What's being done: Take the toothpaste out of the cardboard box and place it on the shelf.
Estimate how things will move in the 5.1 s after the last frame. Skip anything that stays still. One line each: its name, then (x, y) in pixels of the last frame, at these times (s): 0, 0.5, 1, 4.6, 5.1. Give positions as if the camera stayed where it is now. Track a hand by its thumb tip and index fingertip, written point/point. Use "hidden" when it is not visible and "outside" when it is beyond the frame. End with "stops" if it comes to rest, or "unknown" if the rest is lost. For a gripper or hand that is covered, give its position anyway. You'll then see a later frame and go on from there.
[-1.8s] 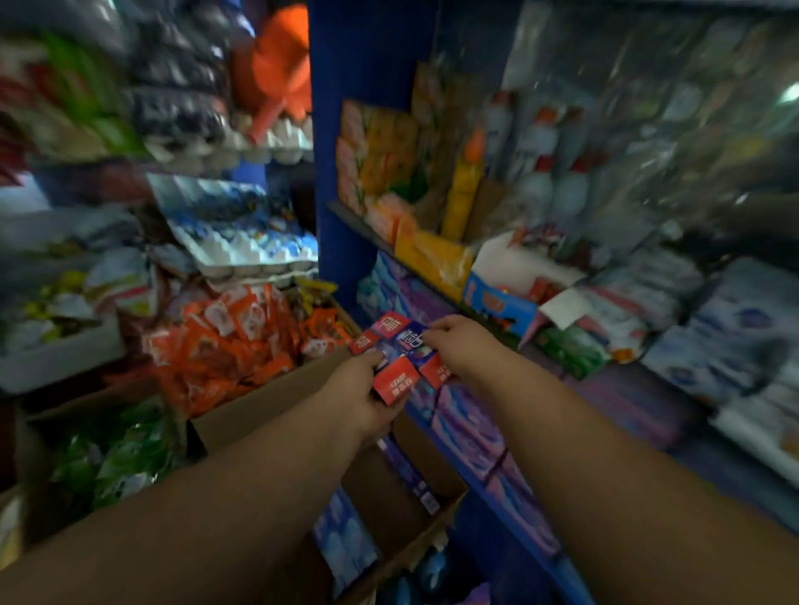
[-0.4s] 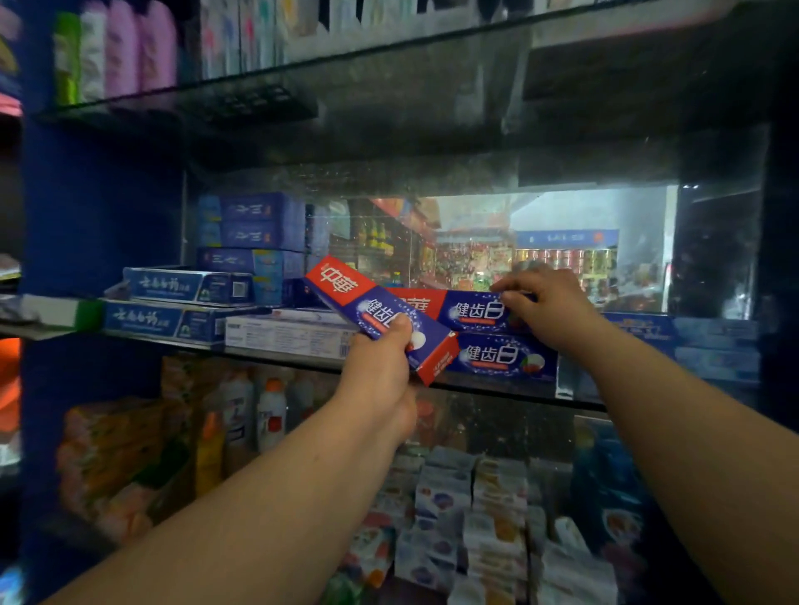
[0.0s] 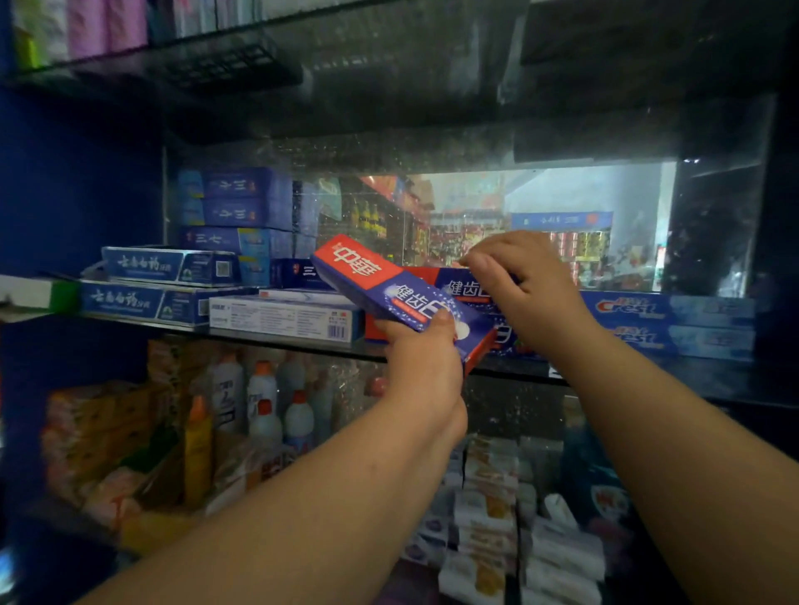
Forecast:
red and blue Zhonghua toothpaste box: (399, 299) (429, 306) (428, 348) hidden hidden
left hand: (443, 305)/(403, 300) (477, 315)/(444, 318) (418, 351)/(361, 319) outside outside
right hand: (470, 251)/(461, 266) (490, 320)/(482, 292) (490, 339)/(488, 316) outside outside

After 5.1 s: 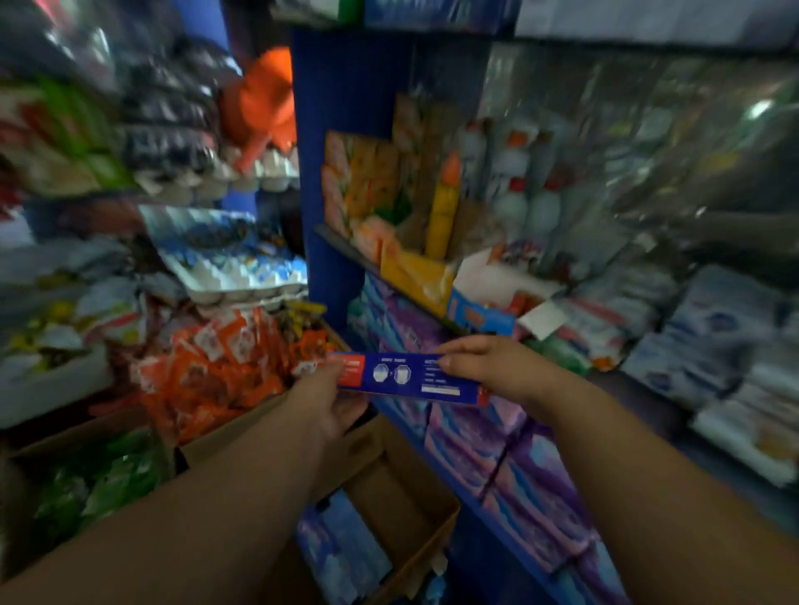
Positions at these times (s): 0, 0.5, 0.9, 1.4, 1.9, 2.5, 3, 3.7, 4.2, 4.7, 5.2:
red and blue Zhonghua toothpaste box: (406, 377) (482, 238) outside outside outside stops
pair of blue Crest toothpaste boxes: hidden hidden hidden hidden hidden hidden hidden (316, 547) (317, 548) (335, 557) (333, 556)
left hand: (349, 355)/(353, 365) (363, 150)/(425, 163) outside outside outside (449, 220)/(431, 195) (335, 466)/(332, 458) (327, 545)/(318, 559) (323, 543)/(324, 556) (333, 548)/(328, 559) (333, 548)/(335, 551)
right hand: (437, 366)/(433, 357) (534, 266)/(549, 208) outside outside outside (478, 260)/(470, 225) (379, 453)/(376, 439) (320, 552)/(333, 561) (322, 555)/(335, 553) (330, 560)/(350, 549) (324, 578)/(349, 563)

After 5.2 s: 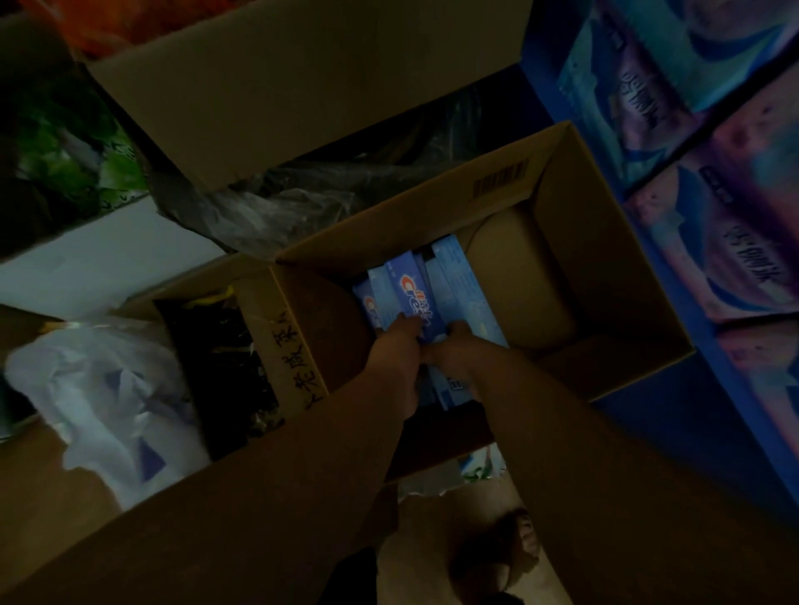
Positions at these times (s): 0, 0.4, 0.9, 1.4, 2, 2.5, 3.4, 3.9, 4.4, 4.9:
pair of blue Crest toothpaste boxes: (417, 318) (424, 314) (579, 212) hidden hidden hidden hidden hidden hidden hidden
pair of blue Crest toothpaste boxes: hidden hidden (513, 350) (513, 350) (513, 350) (513, 350) (513, 350) (513, 350) (513, 350) (456, 287)
left hand: (420, 320)/(421, 320) (436, 307)/(419, 307) (476, 25)/(492, 85) unknown
right hand: (402, 352)/(438, 335) (416, 328)/(431, 328) (642, 305)/(676, 169) unknown

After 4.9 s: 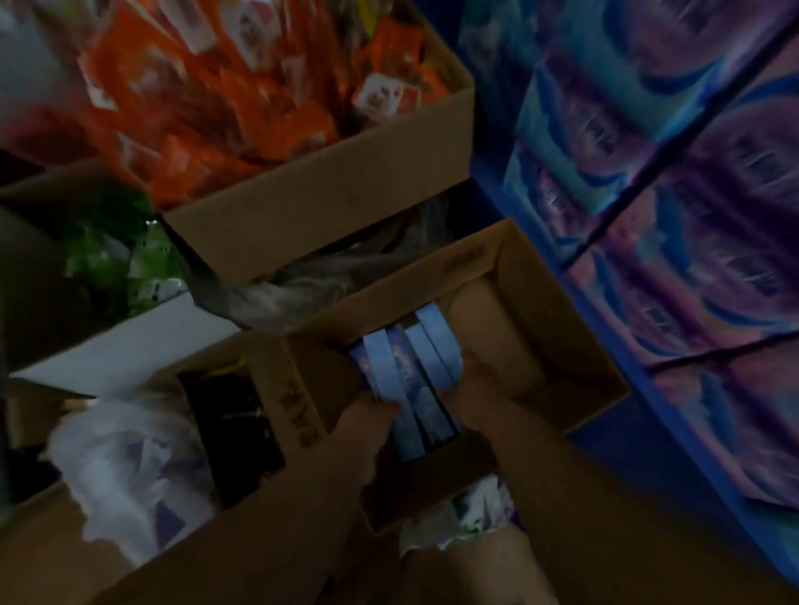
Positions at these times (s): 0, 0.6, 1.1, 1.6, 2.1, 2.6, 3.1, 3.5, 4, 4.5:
pair of blue Crest toothpaste boxes: (436, 349) (449, 344) (511, 357) hidden hidden hidden hidden hidden hidden hidden
left hand: (399, 407)/(391, 397) (410, 384)/(387, 362) (455, 319)/(483, 340) (678, 220)/(657, 204) unknown
right hand: (429, 391)/(461, 353) (434, 371)/(470, 328) (523, 335)/(508, 353) outside/(685, 208) unknown

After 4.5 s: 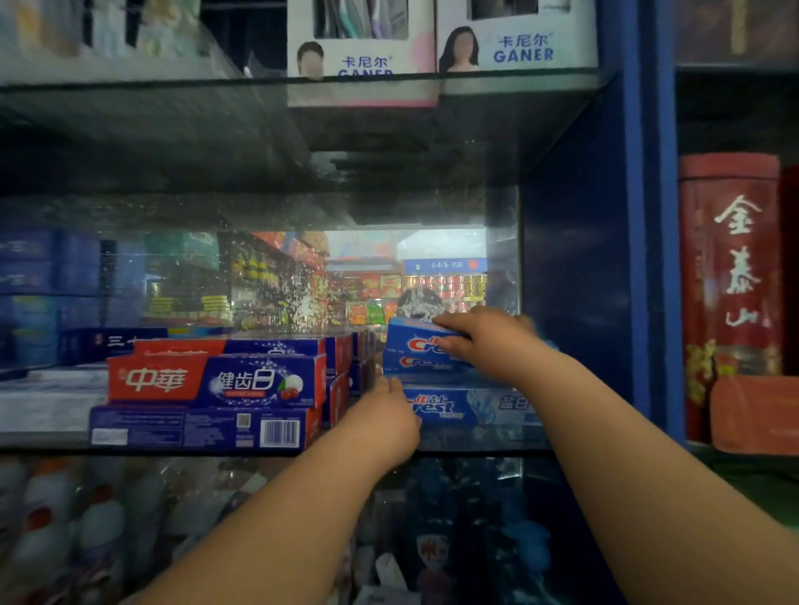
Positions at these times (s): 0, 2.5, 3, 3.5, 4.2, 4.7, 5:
right hand: (437, 333)/(433, 310) outside unknown

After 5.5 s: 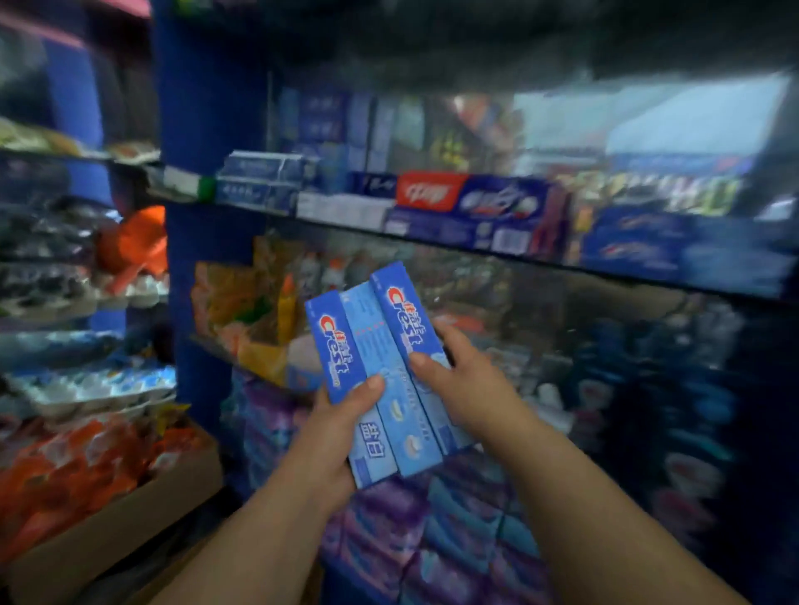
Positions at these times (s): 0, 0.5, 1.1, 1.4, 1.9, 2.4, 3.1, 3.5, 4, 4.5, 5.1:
blue Crest toothpaste box: (422, 353) (688, 141) (693, 201) (710, 162) (710, 162) (710, 162) (710, 162) (710, 162) (710, 162) hidden hidden
blue Crest toothpaste box: (391, 378) (580, 241) (623, 243) (653, 237) (762, 178) (648, 252) (715, 174) (677, 236) (684, 260) stops
blue Crest toothpaste box: (351, 389) (554, 229) (595, 216) (627, 212) (628, 238) (543, 212) (608, 197) (580, 225) (629, 215) (724, 141) (721, 191)
left hand: (388, 387)/(384, 365) (573, 246)/(553, 232) (614, 241)/(591, 230) (637, 238)/(613, 218) (633, 241)/(639, 250) (569, 254)/(535, 222) (636, 246)/(599, 215) (600, 245)/(571, 236) (622, 247)/(607, 220) (589, 216)/(571, 187) (622, 178)/(629, 215)
right hand: (408, 355)/(412, 321) (652, 208)/(656, 167) (673, 254)/(665, 231) (627, 207)/(626, 207) (790, 175)/(738, 152) (755, 209)/(743, 225) (675, 186)/(675, 177) (722, 233)/(690, 209) (658, 216)/(644, 209) (748, 172)/(732, 144) outside/(786, 209)

